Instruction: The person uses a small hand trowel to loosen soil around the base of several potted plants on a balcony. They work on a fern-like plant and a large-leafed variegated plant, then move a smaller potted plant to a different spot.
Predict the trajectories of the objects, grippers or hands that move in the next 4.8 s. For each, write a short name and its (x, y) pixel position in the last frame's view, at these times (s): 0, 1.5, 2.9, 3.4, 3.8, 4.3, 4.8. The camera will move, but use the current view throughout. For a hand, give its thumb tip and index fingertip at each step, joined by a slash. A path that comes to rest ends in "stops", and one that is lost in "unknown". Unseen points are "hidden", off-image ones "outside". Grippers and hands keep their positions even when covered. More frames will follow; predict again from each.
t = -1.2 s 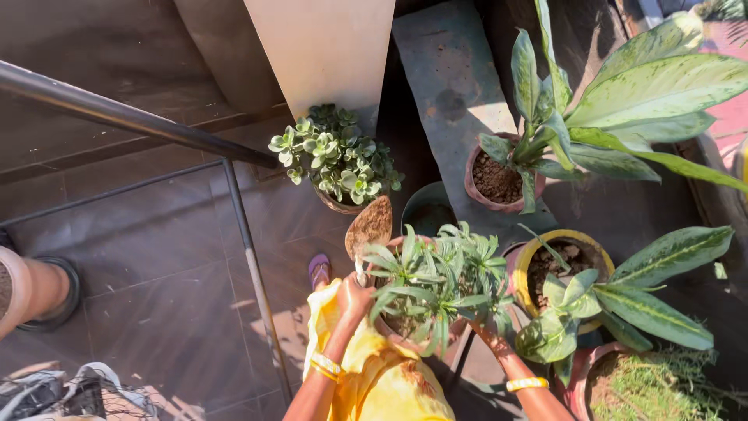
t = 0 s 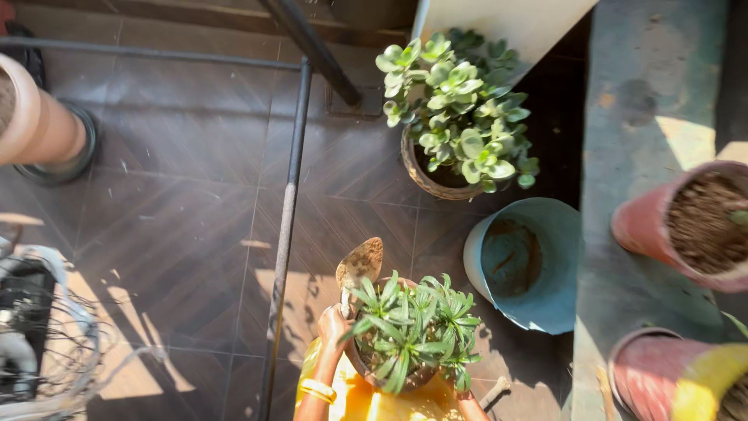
terracotta pot with narrow-leafed green plant: (403, 336) (378, 234) (392, 237) (423, 310) (407, 356) outside outside
small rusty hand trowel: (358, 269) (339, 186) (384, 176) (415, 253) (407, 300) (473, 365) (491, 382)
left hand: (355, 322)/(346, 314) (337, 230)/(333, 229) (363, 214)/(361, 212) (392, 282)/(391, 267) (417, 321)/(415, 308) (443, 378)/(442, 372) (453, 376)/(450, 378)
right hand: (419, 333)/(416, 326) (420, 250)/(417, 245) (427, 272)/(424, 267) (471, 329)/(468, 324) unknown

